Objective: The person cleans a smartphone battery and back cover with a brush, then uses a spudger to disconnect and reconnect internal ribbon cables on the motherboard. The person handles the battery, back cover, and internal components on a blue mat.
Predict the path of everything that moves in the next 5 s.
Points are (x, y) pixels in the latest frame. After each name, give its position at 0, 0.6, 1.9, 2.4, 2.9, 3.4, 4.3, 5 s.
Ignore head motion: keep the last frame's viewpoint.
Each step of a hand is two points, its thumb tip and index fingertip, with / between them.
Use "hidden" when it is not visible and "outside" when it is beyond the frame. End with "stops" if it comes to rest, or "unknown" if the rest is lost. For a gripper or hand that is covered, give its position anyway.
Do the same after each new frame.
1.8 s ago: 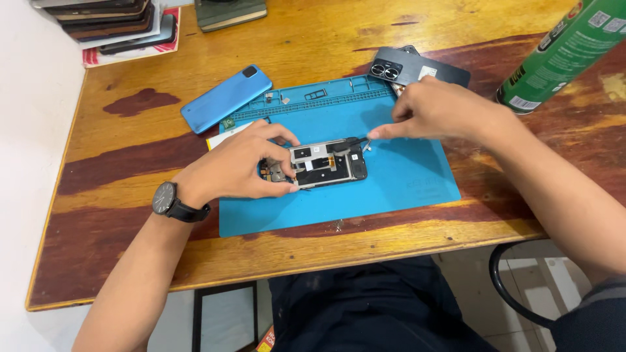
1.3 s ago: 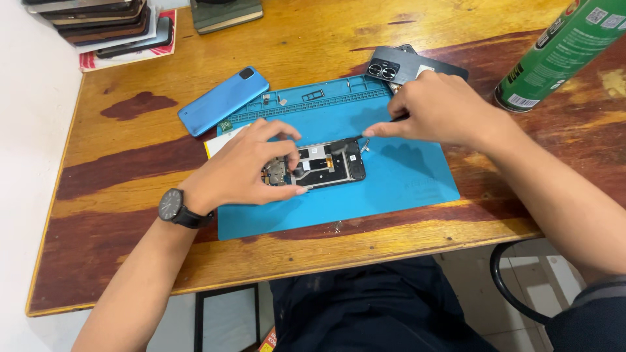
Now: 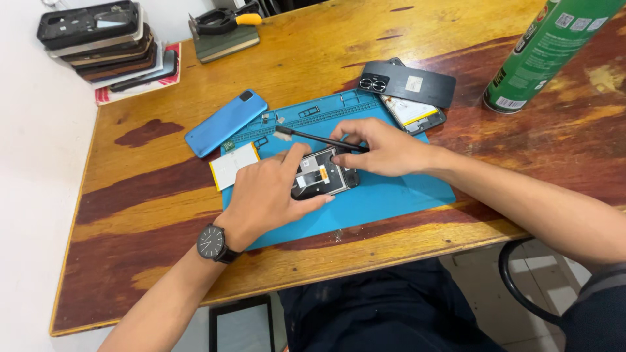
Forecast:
right hand: (336, 165)/(333, 157) (328, 165)/(328, 159) (327, 166)/(326, 157) (326, 166)/(326, 157) (324, 165)/(326, 160) (329, 166)/(324, 157) (321, 164)/(329, 160) (319, 163)/(325, 162)

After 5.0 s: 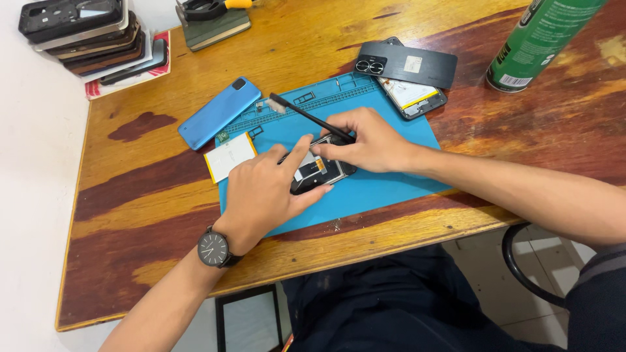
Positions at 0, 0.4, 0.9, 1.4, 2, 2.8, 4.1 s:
right hand: (317, 153)/(323, 151) (322, 151)/(327, 148) (320, 154)/(328, 152) (318, 155)/(329, 153) (329, 150)/(322, 147) (331, 158)/(322, 152) (335, 154)/(327, 154)

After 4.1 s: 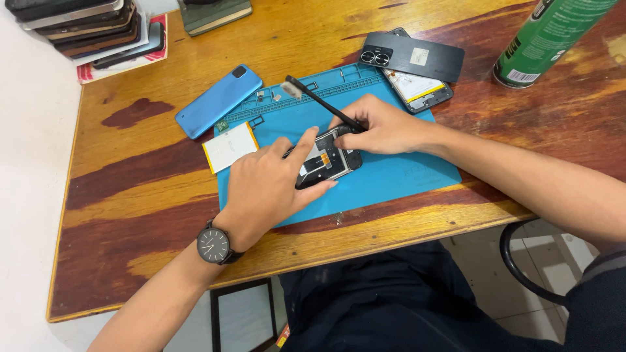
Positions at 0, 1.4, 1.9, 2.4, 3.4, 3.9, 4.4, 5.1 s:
black toothbrush-style brush: (326, 105) (317, 112) (315, 127) (315, 129) (317, 130) (311, 145) (310, 144) (364, 132)
left hand: (332, 186)/(313, 130) (331, 189)/(307, 131) (329, 191)/(305, 133) (329, 191)/(304, 134) (325, 193)/(306, 132) (300, 202)/(304, 153) (299, 203)/(304, 150) (300, 203)/(310, 131)
right hand: (336, 146)/(328, 145) (335, 153)/(325, 142) (338, 162)/(327, 147) (334, 162)/(325, 147) (343, 168)/(325, 147) (338, 177)/(325, 148) (331, 179)/(322, 145) (370, 138)/(398, 110)

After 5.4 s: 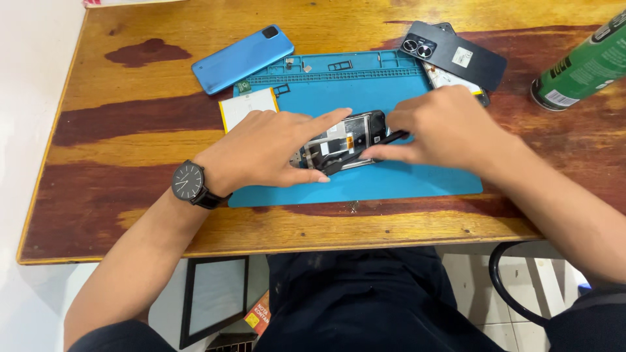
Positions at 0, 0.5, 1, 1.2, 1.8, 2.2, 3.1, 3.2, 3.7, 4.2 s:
black toothbrush-style brush: (369, 150) (363, 155) (357, 158) (391, 142) (373, 145) (343, 180) (332, 173) (331, 173) (331, 172) (321, 183)
left hand: (323, 184)/(347, 106) (323, 151)/(348, 109) (309, 145)/(347, 109) (309, 145)/(346, 109) (312, 141)/(335, 113) (300, 191)/(332, 112) (318, 182)/(333, 119) (318, 183)/(334, 119) (316, 190)/(334, 121) (316, 183)/(331, 118)
right hand: (373, 160)/(403, 132) (362, 168)/(390, 140) (356, 172)/(393, 155) (390, 151)/(431, 134) (374, 158)/(400, 131) (356, 182)/(348, 157) (351, 174)/(344, 161) (352, 173)/(344, 162) (353, 172)/(341, 163) (351, 178)/(341, 165)

